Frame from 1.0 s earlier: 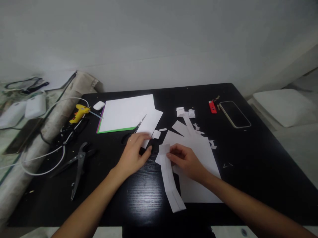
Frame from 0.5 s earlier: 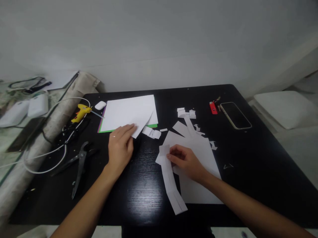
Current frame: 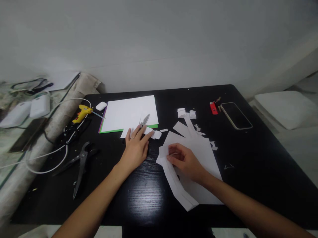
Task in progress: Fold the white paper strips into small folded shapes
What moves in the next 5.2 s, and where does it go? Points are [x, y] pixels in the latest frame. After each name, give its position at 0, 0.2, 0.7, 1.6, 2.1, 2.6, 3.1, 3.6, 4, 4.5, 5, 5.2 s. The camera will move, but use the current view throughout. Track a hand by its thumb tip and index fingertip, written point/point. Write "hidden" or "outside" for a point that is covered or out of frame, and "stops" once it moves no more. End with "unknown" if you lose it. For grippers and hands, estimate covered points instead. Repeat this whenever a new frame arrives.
long white paper strip: [173, 178] [172, 173] [174, 176] [173, 184] [173, 184] [171, 184] [171, 184] [170, 184] [171, 185] [172, 189] [177, 201] [177, 201]
small folded white paper piece: [154, 134] [153, 136] [159, 148] [160, 153] [159, 151] [162, 152] [160, 153] [159, 154] [159, 155] [157, 160] [158, 164] [160, 166]
left hand: [146, 142]/[153, 133] [146, 141]/[152, 136] [155, 150]/[156, 152] [159, 155]/[157, 155] [160, 154]/[157, 145] [160, 155]/[157, 154] [158, 155]/[156, 158] [156, 155]/[155, 156] [156, 156]/[158, 152] [159, 160]/[162, 156] [162, 162]/[163, 160] [162, 164]/[159, 161]
right hand: [167, 157]/[166, 151] [168, 158]/[166, 145] [171, 157]/[167, 142] [173, 155]/[166, 156] [172, 157]/[170, 154] [169, 156]/[172, 150] [168, 158]/[171, 151] [168, 158]/[170, 152] [168, 157]/[171, 152] [167, 166]/[164, 154] [167, 163]/[168, 161] [167, 163]/[168, 161]

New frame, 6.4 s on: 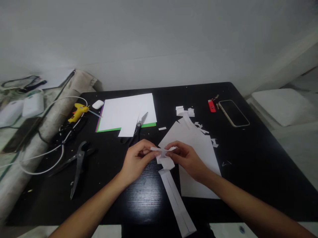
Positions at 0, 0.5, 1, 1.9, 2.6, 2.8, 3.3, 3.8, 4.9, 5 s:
long white paper strip: [176, 200] [176, 200] [176, 200] [171, 153] [166, 156] [167, 151] [170, 147] [171, 148] [169, 151] [170, 151]
small folded white paper piece: [164, 157] [164, 156] [155, 142] [141, 143] stops
left hand: [159, 152]/[156, 152] [157, 149]/[158, 150] [148, 141]/[148, 139] [156, 158]/[163, 148] [157, 166]/[166, 155] [158, 167]/[165, 157] [160, 163]/[166, 157] [162, 163]/[165, 158] [162, 162]/[160, 159] [162, 162]/[160, 157]
right hand: [166, 154]/[165, 150] [167, 153]/[167, 151] [167, 165]/[163, 155] [174, 140]/[175, 142] [170, 150]/[170, 147] [171, 147]/[172, 148] [171, 148]/[171, 146] [170, 148]/[172, 147] [167, 159]/[168, 147] [169, 162]/[169, 141]

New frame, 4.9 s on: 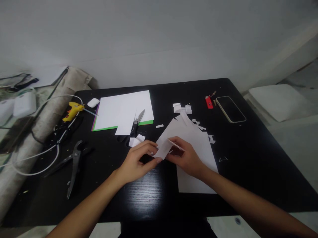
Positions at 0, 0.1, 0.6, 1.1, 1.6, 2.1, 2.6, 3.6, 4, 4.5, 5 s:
long white paper strip: [165, 148] [166, 148] [165, 152] [167, 158] [166, 165] [164, 173] [166, 182] [164, 164] [158, 165] [159, 177] [163, 170]
left hand: [159, 159]/[157, 157] [159, 159]/[157, 155] [158, 156]/[155, 143] [156, 154]/[154, 144] [152, 145]/[154, 144] [154, 145]/[154, 150] [160, 152]/[158, 158] [156, 156]/[161, 149] [157, 156]/[162, 148] [158, 155]/[160, 148] [153, 152]/[159, 147]
right hand: [164, 156]/[165, 145] [166, 159]/[165, 138] [168, 154]/[165, 150] [167, 150]/[166, 149] [163, 155]/[164, 149] [163, 156]/[164, 153] [162, 153]/[164, 158] [165, 152]/[165, 149] [162, 168]/[164, 145] [162, 170]/[162, 144] [162, 160]/[165, 148]

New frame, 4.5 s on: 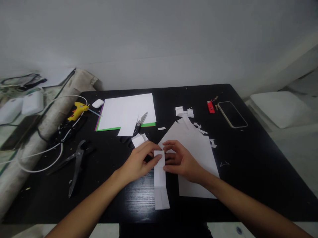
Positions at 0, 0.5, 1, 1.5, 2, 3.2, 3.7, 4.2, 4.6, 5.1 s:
long white paper strip: [160, 178] [165, 171] [167, 171] [161, 156] [159, 157] [161, 155] [162, 153] stops
left hand: [159, 157]/[162, 150] [155, 154]/[161, 149] [156, 150]/[156, 153] [153, 147]/[149, 143] [158, 158]/[158, 155] [158, 157]/[160, 156] [158, 156]/[159, 155] [159, 154]/[159, 152] [159, 154]/[157, 152] [158, 153]/[155, 152]
right hand: [163, 172]/[164, 146] [164, 162]/[167, 150] [164, 163]/[169, 152] [163, 162]/[167, 151] [169, 154]/[167, 154] [165, 163]/[167, 150] [166, 162]/[168, 147] [165, 160]/[167, 152] [167, 157]/[168, 153] [167, 157]/[167, 154]

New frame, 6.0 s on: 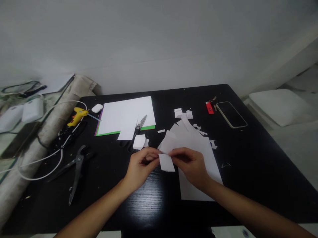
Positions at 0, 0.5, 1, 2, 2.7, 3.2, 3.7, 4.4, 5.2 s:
long white paper strip: [166, 154] [167, 153] [166, 154] [165, 153] [162, 155] [163, 152] [164, 150] [166, 174] [167, 173]

